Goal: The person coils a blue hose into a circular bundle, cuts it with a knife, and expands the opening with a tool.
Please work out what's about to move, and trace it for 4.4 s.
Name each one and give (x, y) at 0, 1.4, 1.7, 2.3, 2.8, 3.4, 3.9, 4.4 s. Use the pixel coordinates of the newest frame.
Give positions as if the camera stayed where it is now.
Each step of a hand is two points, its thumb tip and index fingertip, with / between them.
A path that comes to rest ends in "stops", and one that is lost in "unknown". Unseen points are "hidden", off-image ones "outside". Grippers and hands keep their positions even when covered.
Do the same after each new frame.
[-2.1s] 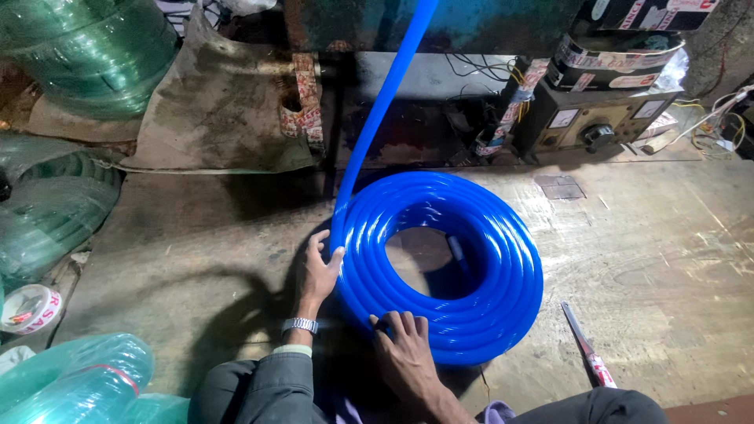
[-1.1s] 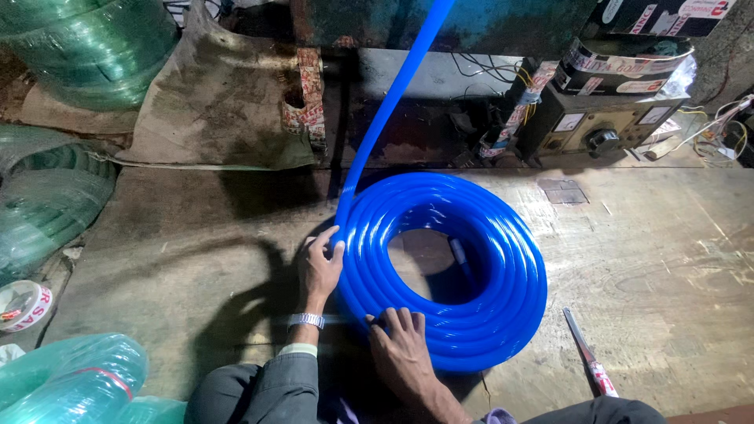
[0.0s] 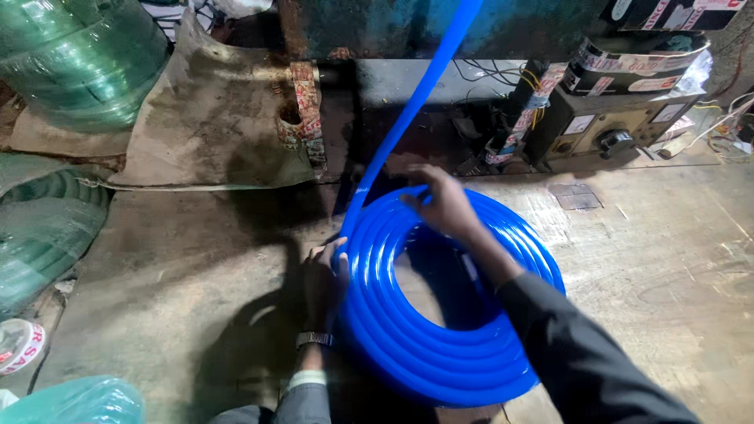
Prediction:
blue hose strand: (410, 113) (540, 92) (526, 98) (528, 98) (527, 104) (555, 105) (589, 102) (581, 104)
left hand: (344, 255)/(346, 237) (342, 258)/(349, 238) (343, 257)/(349, 237) (342, 258)/(348, 239) (343, 258)/(348, 239) (326, 248)/(335, 230) (343, 251)/(350, 238) (345, 253)/(350, 233)
right hand: (404, 199)/(404, 175) (500, 120)/(513, 109) (492, 136)/(503, 124) (485, 150)/(497, 138) (480, 152)/(495, 142) (512, 144)/(525, 131) (559, 134)/(572, 121) (548, 151)/(565, 131)

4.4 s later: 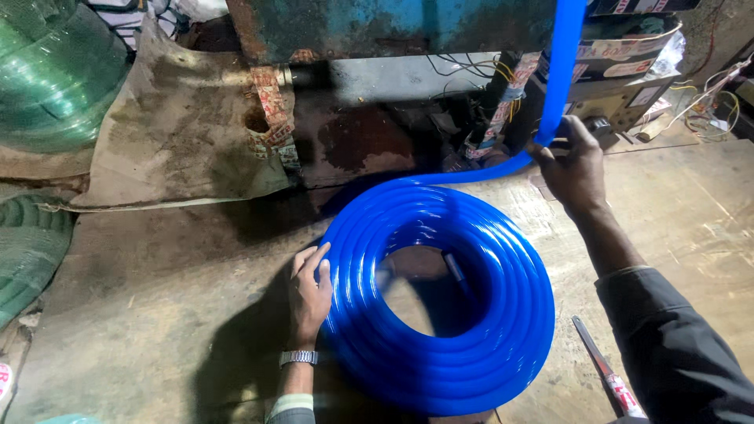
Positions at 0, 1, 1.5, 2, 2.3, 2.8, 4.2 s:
blue hose strand: (556, 94) (581, 105) (571, 107) (565, 110) (552, 112) (552, 121) (541, 138)
left hand: (324, 264)/(329, 243) (324, 265)/(329, 248) (323, 264)/(328, 246) (314, 261)/(318, 246) (307, 266)/(314, 251) (299, 267)/(304, 254) (357, 360)/(327, 310)
right hand: (526, 145)/(542, 124) (543, 155)/(559, 140) (544, 182)/(554, 162) (540, 192)/(551, 176) (538, 197)/(548, 185) (538, 215)/(547, 202) (553, 261)/(561, 243)

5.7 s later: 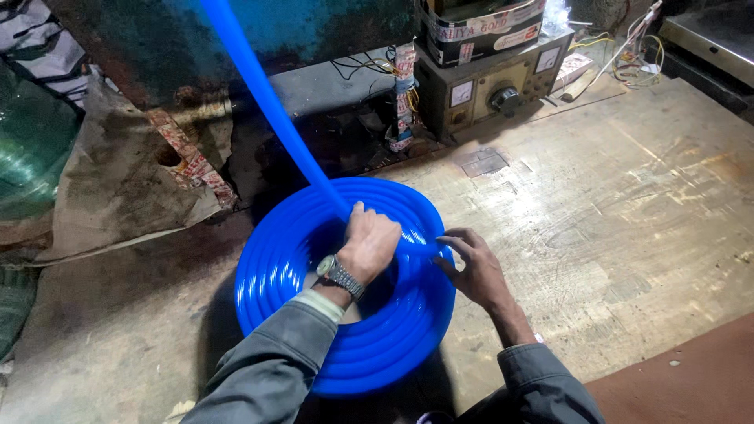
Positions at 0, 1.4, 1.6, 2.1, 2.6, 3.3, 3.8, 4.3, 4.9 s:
coiled blue hose: (368, 344) (360, 347) (358, 346) (350, 341) (371, 338) (360, 341) (359, 344) (306, 337) (334, 341)
blue hose strand: (278, 120) (236, 138) (223, 133) (215, 117) (259, 123) (219, 129) (216, 137) (266, 125) (295, 154)
knife with red and white taped handle: hidden (491, 265) (478, 245) (439, 245) (440, 241) (426, 273) (365, 246) (364, 241) (417, 294)
left hand: (387, 248)/(383, 241) (371, 283)/(357, 268) (379, 284)/(363, 266) (404, 263)/(380, 249) (400, 222)/(389, 238) (357, 204)/(356, 238) (353, 204)/(361, 237) (381, 216)/(387, 188) (420, 245)/(420, 267)
right hand: (436, 259)/(434, 240) (484, 259)/(492, 257) (475, 230)/(474, 227) (414, 243)/(416, 239) (410, 241)/(427, 231) (421, 290)/(422, 304) (374, 270)/(380, 271) (372, 257)/(379, 272) (412, 297)/(419, 311)

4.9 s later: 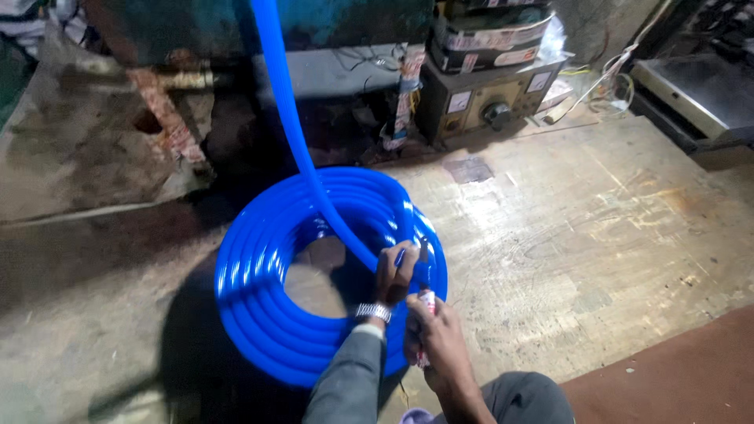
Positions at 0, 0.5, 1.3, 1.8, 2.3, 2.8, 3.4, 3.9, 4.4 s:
coiled blue hose: (316, 336) (318, 336) (328, 338) (328, 338) (328, 338) (328, 338) (328, 338) (341, 336) (330, 336)
blue hose strand: (296, 139) (312, 143) (240, 148) (250, 146) (289, 141) (274, 145) (248, 140) (266, 136) (245, 142)
knife with red and white taped handle: (425, 294) (547, 305) (420, 262) (413, 260) stops
dark rod-shaped expander tool: (366, 256) (366, 256) (366, 256) (360, 246) (354, 237) (380, 242) (417, 249) (463, 290) (452, 286)
left hand: (414, 246)/(411, 267) (411, 244)/(408, 259) (313, 238)/(337, 249) (304, 261)/(322, 260) (352, 275)/(345, 254) (368, 297)/(367, 269) (306, 251)/(315, 236) (139, 206)/(139, 210) (208, 295)/(209, 305)
right hand: (405, 297)/(412, 311) (508, 311)/(497, 309) (418, 268)/(430, 273) (360, 245)/(364, 241) (354, 249)/(349, 228) (345, 233)/(347, 260) (409, 219)/(408, 237) (433, 240)/(436, 273) (419, 240)/(422, 270)

